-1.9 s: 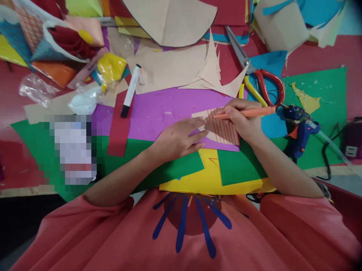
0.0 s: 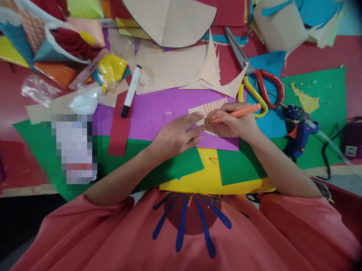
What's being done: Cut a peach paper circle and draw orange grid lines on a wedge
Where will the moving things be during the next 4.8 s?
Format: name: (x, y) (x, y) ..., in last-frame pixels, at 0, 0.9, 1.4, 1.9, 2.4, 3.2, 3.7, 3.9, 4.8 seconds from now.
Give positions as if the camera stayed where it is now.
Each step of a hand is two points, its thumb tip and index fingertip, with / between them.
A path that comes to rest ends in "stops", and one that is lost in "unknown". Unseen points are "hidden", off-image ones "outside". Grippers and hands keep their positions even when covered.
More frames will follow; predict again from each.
orange marker pen: (236, 114) (236, 114) (237, 115) (235, 115) (236, 114) (238, 115) (248, 112) (243, 113) (238, 114)
peach paper wedge with orange lines: (215, 119) (212, 114) (211, 111) (211, 111) (211, 111) (211, 111) (221, 126) (224, 131) (223, 131)
left hand: (200, 137)/(206, 128) (201, 134)/(205, 124) (200, 133)/(204, 124) (200, 134)/(204, 126) (200, 134)/(204, 126) (200, 134)/(205, 126) (202, 144)/(209, 136) (204, 148)/(211, 140) (204, 146)/(211, 138)
right hand: (213, 111)/(216, 121) (214, 111)/(214, 120) (216, 109)/(215, 119) (214, 112)/(217, 122) (214, 112)/(218, 121) (215, 115)/(223, 127) (228, 100)/(222, 113) (219, 105)/(218, 112) (216, 110)/(216, 119)

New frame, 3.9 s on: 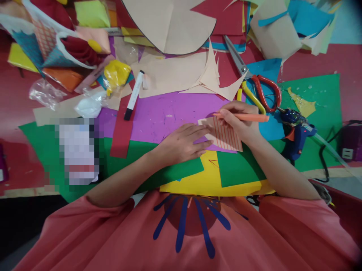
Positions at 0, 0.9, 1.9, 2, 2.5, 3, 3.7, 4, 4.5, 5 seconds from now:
orange marker pen: (242, 117) (237, 117) (239, 118) (240, 117) (235, 117) (235, 119) stops
peach paper wedge with orange lines: (223, 133) (223, 134) (221, 132) (221, 130) (221, 129) (221, 130) (217, 125) (218, 123) stops
left hand: (204, 150)/(211, 142) (204, 148)/(211, 141) (203, 145)/(209, 137) (203, 144)/(209, 136) (203, 143)/(208, 136) (202, 143)/(208, 137) (201, 141)/(207, 134) stops
right hand: (219, 109)/(217, 116) (215, 113)/(216, 122) (217, 112)/(216, 119) (218, 111)/(217, 119) (213, 113)/(215, 119) (212, 118)/(215, 125) (213, 116)/(213, 123) (211, 118)/(218, 127) (212, 119)/(218, 128) (210, 123)/(222, 132)

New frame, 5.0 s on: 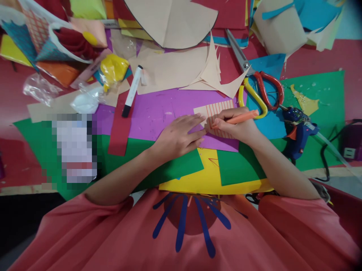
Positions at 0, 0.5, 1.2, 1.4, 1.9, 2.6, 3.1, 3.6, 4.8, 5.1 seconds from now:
orange marker pen: (235, 120) (234, 122) (254, 111) (245, 114) (237, 114) (235, 114) (235, 114) (245, 115) (239, 117) (235, 118)
peach paper wedge with orange lines: (217, 120) (217, 118) (225, 126) (226, 131) (226, 133) (226, 132) (226, 132) (224, 128) (219, 121) (219, 120)
left hand: (202, 138)/(207, 132) (201, 139)/(207, 131) (204, 145)/(209, 136) (206, 149)/(212, 140) (206, 149)/(212, 138) (207, 148)/(213, 138) (207, 148)/(212, 138) (205, 143)/(207, 135) (202, 137)/(205, 129) (200, 137)/(205, 129)
right hand: (210, 121)/(222, 130) (210, 124)/(223, 133) (233, 98)/(226, 110) (221, 108)/(217, 110) (210, 111)/(216, 116) (213, 112)/(216, 120) (212, 113)/(219, 121) (215, 111)/(220, 120) (214, 113)/(221, 123) (211, 114)/(218, 122)

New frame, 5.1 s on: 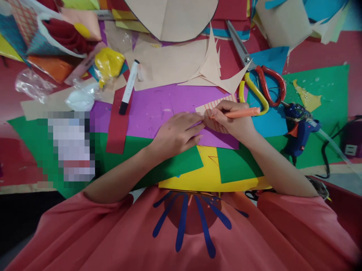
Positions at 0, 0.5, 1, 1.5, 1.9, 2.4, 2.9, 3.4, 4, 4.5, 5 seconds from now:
orange marker pen: (235, 114) (237, 114) (234, 116) (247, 107) (239, 113) (236, 112) (236, 112) (246, 111) (235, 114) (236, 114) (234, 116)
peach paper wedge with orange lines: (219, 117) (219, 114) (219, 115) (220, 117) (226, 130) (226, 130) (226, 130) (226, 127) (224, 126) (224, 126) (224, 122)
left hand: (200, 134)/(205, 126) (201, 134)/(204, 126) (202, 134)/(205, 126) (203, 137)/(207, 127) (207, 148)/(213, 136) (208, 146)/(212, 136) (208, 146)/(213, 135) (204, 139)/(207, 128) (202, 135)/(207, 127) stops
right hand: (211, 110)/(218, 119) (210, 116)/(224, 126) (212, 119)/(224, 127) (218, 107)/(225, 119) (210, 108)/(218, 117) (212, 107)/(220, 119) (211, 109)/(221, 119) (216, 107)/(225, 118) (210, 112)/(219, 120) (210, 112)/(220, 120) (212, 120)/(223, 125)

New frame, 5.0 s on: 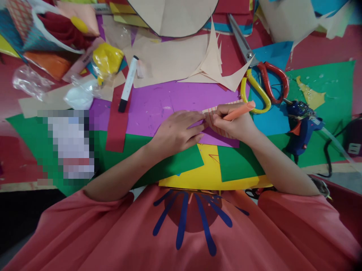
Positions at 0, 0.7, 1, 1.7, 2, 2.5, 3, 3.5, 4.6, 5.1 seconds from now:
orange marker pen: (235, 114) (256, 102) (242, 110) (237, 110) (238, 111) (237, 112) (237, 113) (235, 115) (252, 118) (242, 126)
peach paper wedge with orange lines: (225, 120) (228, 124) (229, 129) (229, 129) (229, 129) (229, 130) (229, 130) (228, 130) (216, 125) (196, 122)
left hand: (202, 132)/(206, 128) (203, 138)/(210, 127) (206, 144)/(213, 130) (206, 140)/(211, 129) (206, 140)/(210, 128) (205, 139)/(210, 128) (205, 139)/(210, 128) (205, 139)/(209, 129) (196, 126)/(202, 112) (193, 122)/(194, 96)
right hand: (213, 118)/(224, 123) (228, 92)/(226, 112) (213, 104)/(221, 114) (212, 110)/(223, 119) (213, 107)/(223, 117) (212, 110)/(224, 118) (213, 113)/(226, 120) (213, 120)/(225, 124) (221, 107)/(213, 108) (212, 127)/(205, 129)

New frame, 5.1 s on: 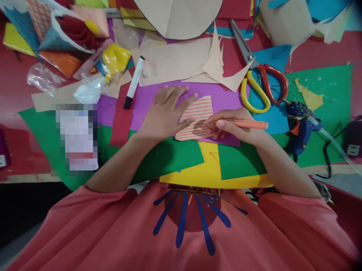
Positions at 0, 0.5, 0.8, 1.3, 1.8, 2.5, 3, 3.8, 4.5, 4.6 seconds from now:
orange marker pen: (242, 123) (246, 106) (241, 107) (239, 107) (239, 107) (240, 108) (239, 108) (245, 106) (235, 109) (235, 109)
peach paper wedge with orange lines: (198, 120) (202, 135) (203, 135) (203, 135) (203, 135) (201, 126) (201, 126) (201, 125) (199, 120) (199, 120)
left hand: (195, 120)/(196, 95) (200, 134)/(209, 123) (200, 135)/(212, 125) (200, 135)/(211, 126) (200, 135)/(211, 126) (196, 126)/(208, 116) (196, 126)/(209, 117) (196, 123)/(207, 113) (197, 125)/(206, 122) (197, 125)/(206, 122)
right hand: (213, 124)/(206, 126) (223, 95)/(227, 106) (216, 101)/(225, 111) (214, 103)/(224, 111) (214, 103)/(225, 111) (215, 102)/(224, 111) (213, 104)/(224, 113) (218, 100)/(225, 110) (212, 104)/(219, 112) (212, 105)/(219, 113)

